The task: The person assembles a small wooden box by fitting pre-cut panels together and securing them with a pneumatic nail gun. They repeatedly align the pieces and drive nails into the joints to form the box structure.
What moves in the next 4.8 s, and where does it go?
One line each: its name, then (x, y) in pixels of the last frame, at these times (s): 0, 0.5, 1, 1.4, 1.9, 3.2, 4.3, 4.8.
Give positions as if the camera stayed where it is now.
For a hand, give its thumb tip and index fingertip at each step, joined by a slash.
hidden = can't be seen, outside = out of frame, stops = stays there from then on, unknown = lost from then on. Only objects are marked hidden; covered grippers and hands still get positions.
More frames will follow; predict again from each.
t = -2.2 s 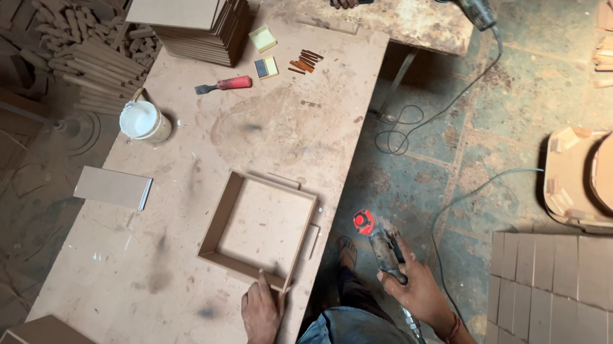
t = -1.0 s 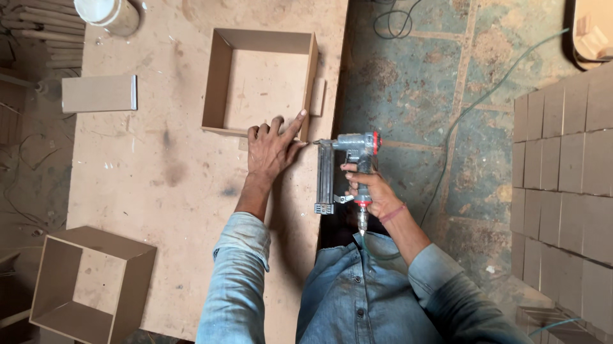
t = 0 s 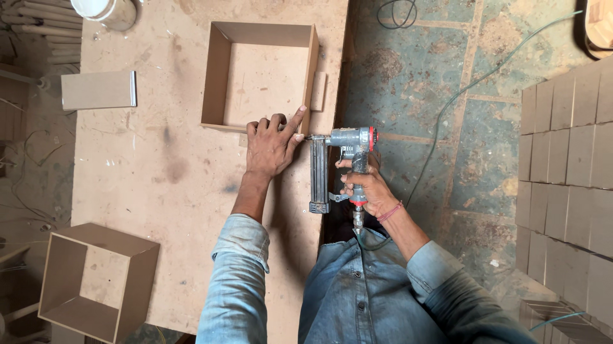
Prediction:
grey and red pneumatic nail gun: (341, 158) (340, 158) (339, 159) (342, 172) (313, 196) (311, 202) (378, 50) (325, 15)
four-sided wooden box frame: (260, 77) (257, 81) (259, 81) (264, 101) stops
left hand: (300, 135)/(303, 108) (290, 130)/(293, 106) (289, 128)/(287, 102) (274, 147)/(262, 127) (289, 199)/(281, 195) (279, 203)/(275, 201) (370, 151)/(370, 160) (361, 71)/(365, 86)
right hand: (346, 179)/(339, 165) (344, 180)/(338, 166) (343, 183)/(338, 167) (343, 187)/(336, 165) (317, 232)/(312, 195) (315, 243)/(311, 199) (396, 55)/(386, 53) outside

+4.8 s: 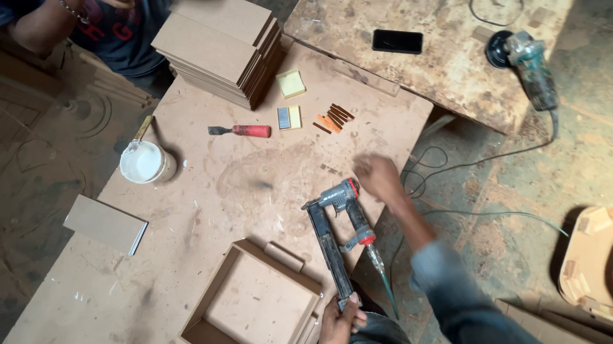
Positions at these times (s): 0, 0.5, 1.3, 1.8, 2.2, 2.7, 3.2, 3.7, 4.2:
copper-coloured nail strip: (329, 123) (322, 121) (340, 243) (322, 210) (321, 228) (322, 225) (319, 228) stops
left hand: (355, 295)/(356, 302) (367, 289)/(369, 295) (375, 291)/(378, 301) (377, 295)/(380, 307) (377, 295)/(381, 307) (374, 294)/(379, 305) (372, 291)/(378, 304) (354, 284)/(358, 293) (358, 293)/(357, 298)
right hand: (352, 169)/(353, 162) (330, 132)/(328, 129) (340, 237)/(347, 238) (328, 218)/(325, 208) (327, 227)/(327, 230) (344, 227)/(325, 223) (340, 223)/(322, 227) stops

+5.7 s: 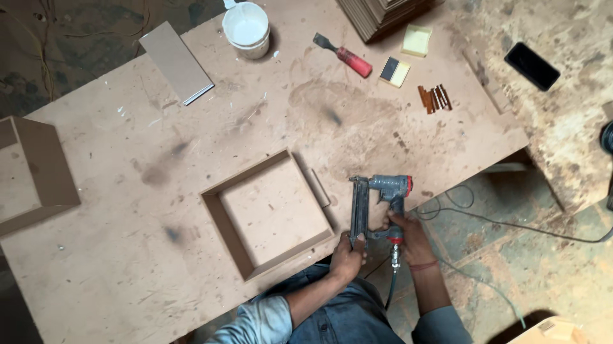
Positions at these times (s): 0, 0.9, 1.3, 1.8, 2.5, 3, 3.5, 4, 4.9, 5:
grey and red pneumatic nail gun: (379, 201) (235, 296) (231, 282) (230, 283) (224, 283) (224, 284) (212, 300) (310, 295) (318, 284) (317, 285)
left hand: (362, 235)/(361, 240) (218, 287)/(224, 259) (215, 272)/(226, 251) (213, 270)/(224, 249) (206, 270)/(217, 251) (204, 271)/(215, 252) (215, 286)/(221, 250) (278, 299)/(275, 282) (283, 290)/(278, 273) (282, 290)/(277, 273)
right hand: (391, 213)/(388, 211) (221, 321)/(253, 291) (213, 303)/(244, 278) (212, 301)/(242, 277) (204, 304)/(234, 280) (202, 307)/(234, 282) outside/(232, 315) (305, 297)/(309, 288) (308, 291)/(314, 278) (308, 292)/(313, 279)

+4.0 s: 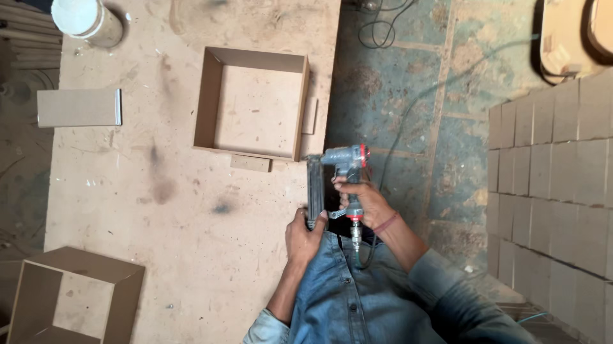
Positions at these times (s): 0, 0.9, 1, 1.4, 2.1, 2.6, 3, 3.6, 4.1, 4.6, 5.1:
grey and red pneumatic nail gun: (335, 177) (330, 172) (330, 173) (329, 173) (328, 172) (328, 175) (333, 177) (405, 118) (340, 28) (303, 30) (303, 30)
four-sided wooden box frame: (252, 103) (252, 103) (252, 103) (252, 103) (252, 103) (252, 103) (252, 103) (252, 103) (312, 172) (315, 182) (308, 164)
left hand: (323, 210)/(311, 206) (319, 202)/(306, 200) (319, 202)/(306, 201) (319, 204)/(306, 204) (317, 206)/(303, 209) (317, 207)/(304, 212) (319, 209)/(306, 211) (309, 201)/(277, 182) (327, 224)/(305, 210) (338, 239)/(327, 225) (326, 282)/(316, 269)
right hand: (336, 186)/(334, 179) (337, 183)/(332, 174) (337, 184)/(332, 174) (337, 184)/(333, 175) (336, 188)/(331, 177) (335, 189)/(330, 178) (338, 190)/(333, 178) (398, 124)/(396, 120) (326, 25)/(321, 28) (283, 102)/(278, 97) (284, 151)/(250, 148)

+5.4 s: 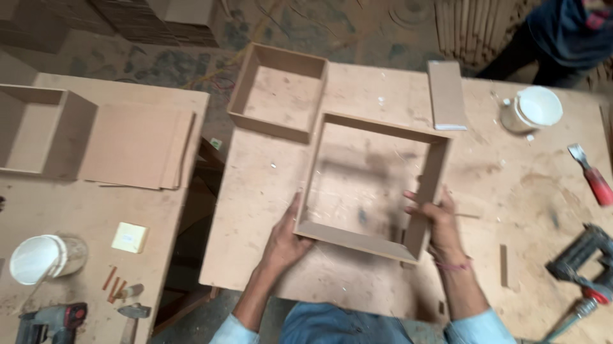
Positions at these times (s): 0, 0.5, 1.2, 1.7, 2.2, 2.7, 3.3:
four-sided wooden box frame: (374, 186) (278, 89) (284, 77) (285, 68) (280, 65) (280, 58) (276, 47)
left hand: (313, 233)/(300, 193) (250, 136)/(227, 98) (251, 121)/(242, 97) (255, 116)/(250, 110) (256, 120)/(249, 113) (255, 115)/(247, 110) (249, 142)/(241, 134)
right hand: (423, 206)/(423, 177) (320, 109)/(323, 95) (326, 97)/(325, 83) (319, 134)/(321, 131) (323, 123)/(322, 123) (322, 121)/(323, 120) (325, 153)/(329, 144)

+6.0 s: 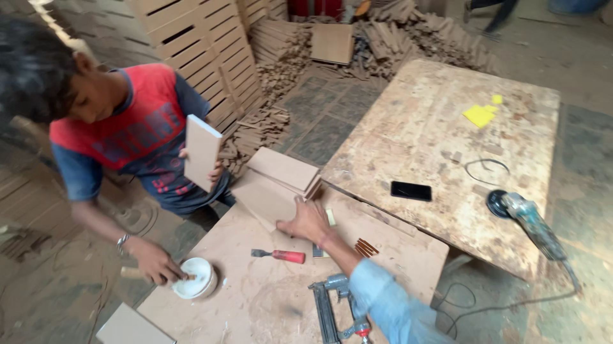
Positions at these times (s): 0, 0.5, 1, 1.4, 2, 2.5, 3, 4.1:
plain wooden side panel: (266, 199) (265, 329) outside outside outside outside outside outside
plain wooden side panel: (268, 202) (280, 301) outside outside outside outside stops
wooden panel with glued ends: (132, 329) (132, 329) (132, 329) (132, 329) (132, 329) (132, 329) (147, 322) outside
right hand: (280, 228)/(296, 205) (306, 343)/(308, 334) outside outside outside (235, 334)/(226, 309) outside/(173, 301) outside

